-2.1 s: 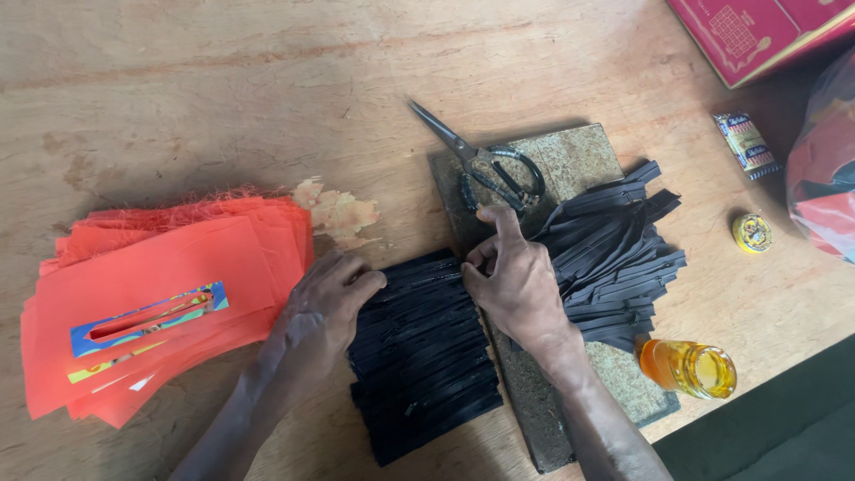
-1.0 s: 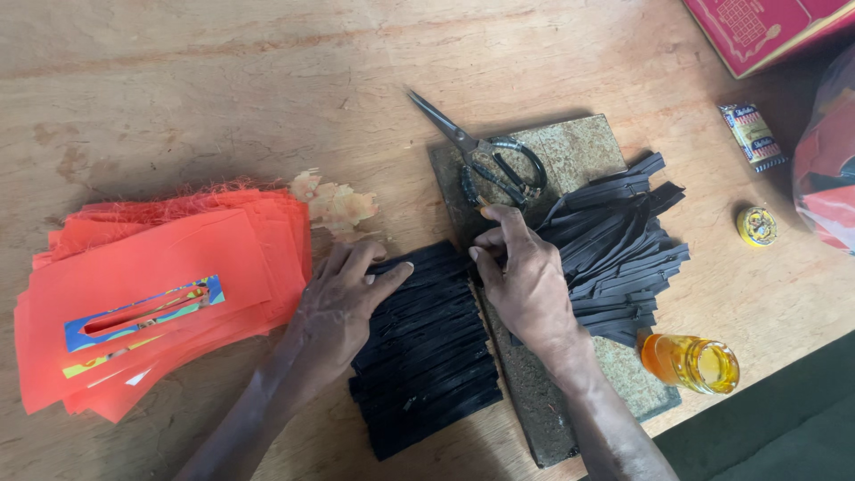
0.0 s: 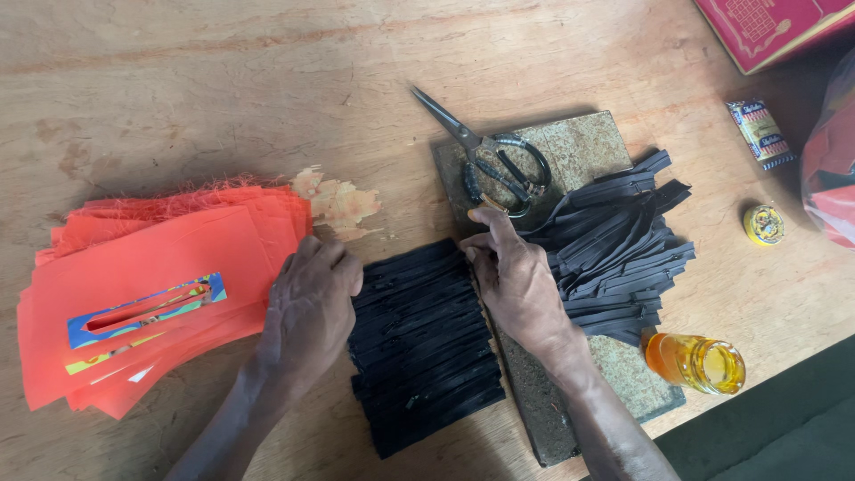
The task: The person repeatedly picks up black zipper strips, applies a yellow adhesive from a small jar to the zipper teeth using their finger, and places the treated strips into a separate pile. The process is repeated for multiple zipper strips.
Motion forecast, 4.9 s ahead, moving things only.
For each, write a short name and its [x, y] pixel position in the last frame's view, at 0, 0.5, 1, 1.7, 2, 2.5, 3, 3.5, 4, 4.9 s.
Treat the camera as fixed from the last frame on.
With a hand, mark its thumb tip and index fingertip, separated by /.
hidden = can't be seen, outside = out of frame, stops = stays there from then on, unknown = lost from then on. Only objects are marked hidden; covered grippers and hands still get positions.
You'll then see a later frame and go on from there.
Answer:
black zipper strip: hidden hidden hidden hidden hidden [613, 298] [627, 305] [642, 442] [652, 424] [675, 420]
black zipper strip: hidden hidden hidden hidden hidden [614, 333] [647, 344] stops
left hand: [339, 285]/[354, 284] [383, 297]/[403, 267] [380, 299]/[403, 264] [587, 368]/[598, 341] [593, 336]/[616, 306] [622, 320]/[627, 312] [629, 295]/[629, 293] [652, 441]/[675, 424] [659, 413]/[667, 411] [697, 412]/[706, 407]
right hand: [476, 252]/[479, 213] [497, 248]/[494, 208] [563, 225]/[574, 186] [844, 412]/outside [829, 443]/outside [799, 420]/[825, 394] [801, 398]/[826, 373] [847, 416]/outside [838, 425]/outside [741, 438]/[778, 414]

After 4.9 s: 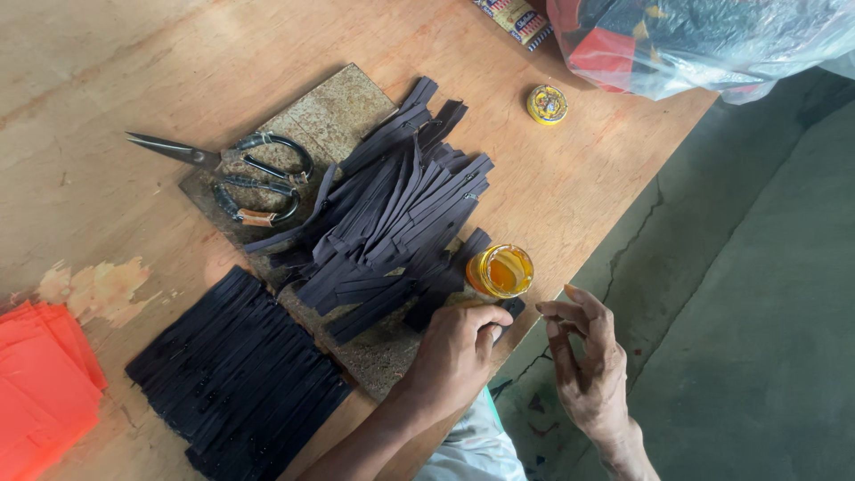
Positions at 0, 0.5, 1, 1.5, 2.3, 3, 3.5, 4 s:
black zipper strip: [482, 345] [484, 345] [469, 358] [471, 357] [476, 352] [480, 332] [482, 342] [481, 346]
left hand: [498, 327]/[505, 318] [497, 346]/[492, 332] [454, 377]/[429, 354] [457, 379]/[441, 356] [448, 396]/[461, 376] [471, 352]/[499, 309] [473, 345]/[491, 305] [479, 335]/[489, 308]
right hand: [555, 327]/[572, 292] [537, 332]/[556, 281] [524, 330]/[552, 279] [525, 324]/[556, 274] [560, 299]/[580, 262] [516, 320]/[487, 270] [515, 312]/[484, 273] [537, 335]/[516, 289]

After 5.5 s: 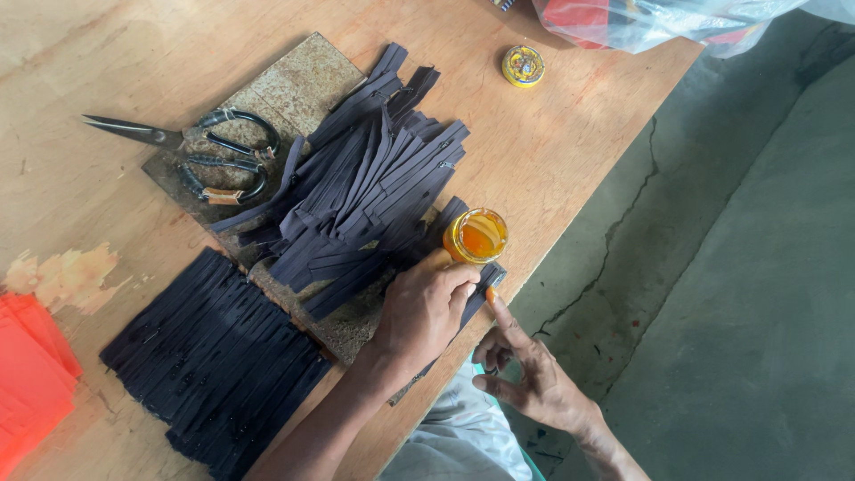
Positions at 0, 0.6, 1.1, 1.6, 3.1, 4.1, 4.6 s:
black zipper strip: [462, 318] [460, 319] [460, 319] [461, 316] [485, 323] [458, 319] [453, 316]
left hand: [470, 282]/[473, 273] [470, 283]/[465, 283] [470, 286]/[459, 288] [471, 285]/[459, 287] [473, 336]/[470, 321] [422, 349]/[421, 347] [425, 358]/[417, 350]
right hand: [478, 384]/[494, 292] [459, 402]/[455, 332] [472, 396]/[443, 357] [468, 409]/[425, 380] [466, 372]/[507, 274] [506, 283]/[524, 246] [502, 278]/[526, 242]

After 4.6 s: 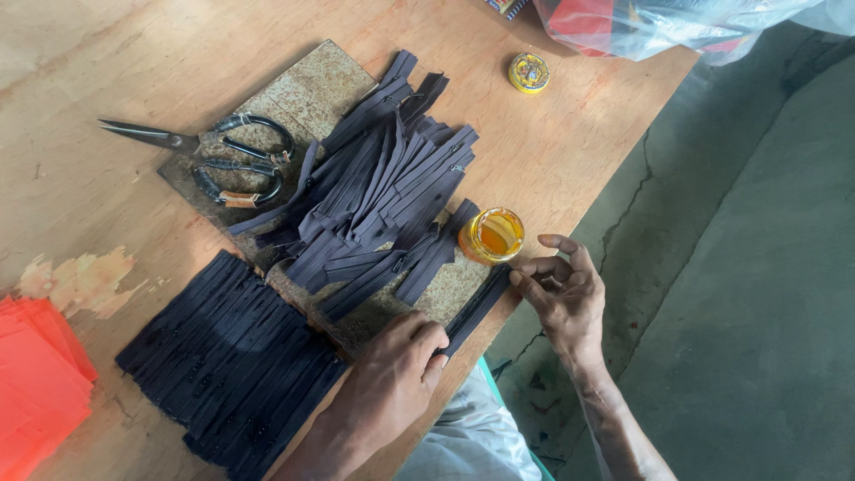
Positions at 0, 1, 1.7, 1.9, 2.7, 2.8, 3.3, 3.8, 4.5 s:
right hand: [517, 278]/[540, 243] [528, 289]/[506, 223] [536, 285]/[506, 230] [541, 296]/[509, 244] [508, 379]/[519, 276] [505, 376]/[520, 274] [497, 410]/[494, 325] [485, 379]/[513, 284] [470, 409]/[480, 337]

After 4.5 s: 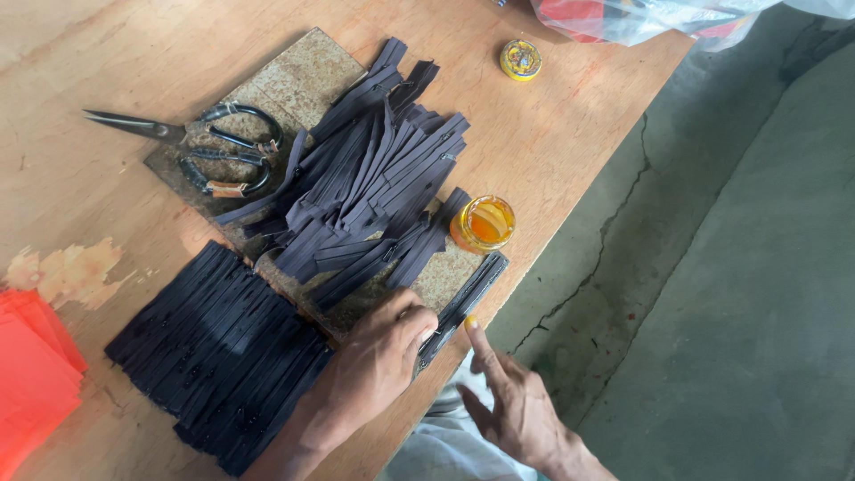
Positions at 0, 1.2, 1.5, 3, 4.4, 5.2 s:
black zipper strip: [461, 309] [462, 305] [462, 303] [144, 300] [199, 285] [153, 307]
left hand: [428, 332]/[431, 330] [435, 336]/[431, 332] [435, 333]/[433, 331] [99, 365]/[100, 344] [319, 290]/[313, 265] [173, 310]/[139, 276]
right hand: [461, 397]/[470, 325] [510, 283]/[535, 216] [511, 282]/[547, 216] [197, 257]/[167, 196] [443, 215]/[457, 142] [250, 301]/[185, 227]

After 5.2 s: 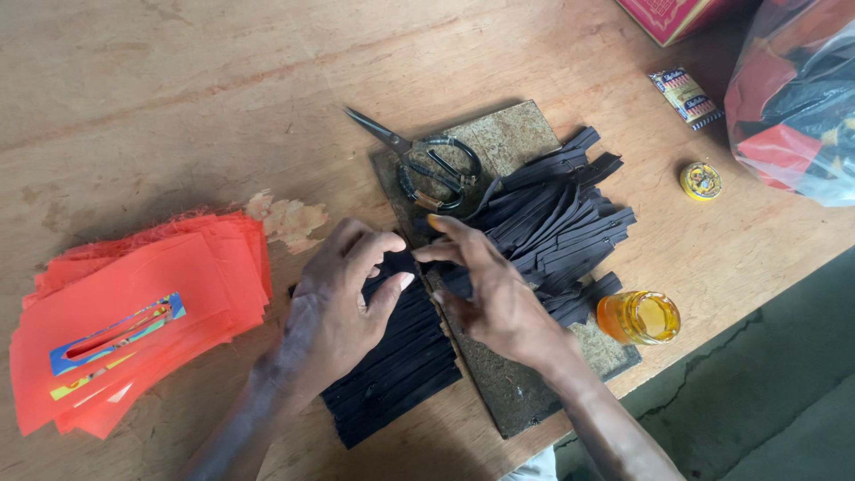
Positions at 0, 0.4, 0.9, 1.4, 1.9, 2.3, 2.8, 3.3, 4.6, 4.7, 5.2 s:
black zipper strip: [389, 269] [378, 260] [352, 263] [348, 228] [346, 243] [339, 263] [340, 256] stops
left hand: [409, 278]/[399, 243] [376, 261]/[370, 236] [291, 221]/[242, 164] [303, 223]/[267, 162] [285, 254]/[264, 214] [295, 283]/[272, 248] [295, 282]/[275, 247] [293, 279]/[276, 247] [294, 273]/[283, 257] [294, 273]/[283, 257] [277, 252]/[267, 236]
right hand: [442, 294]/[437, 218] [397, 288]/[380, 205] [388, 274]/[365, 197] [379, 260]/[361, 176] [405, 230]/[408, 173] [385, 238]/[380, 172] [400, 217]/[381, 170] [401, 224]/[366, 178] [377, 254]/[361, 192] stops

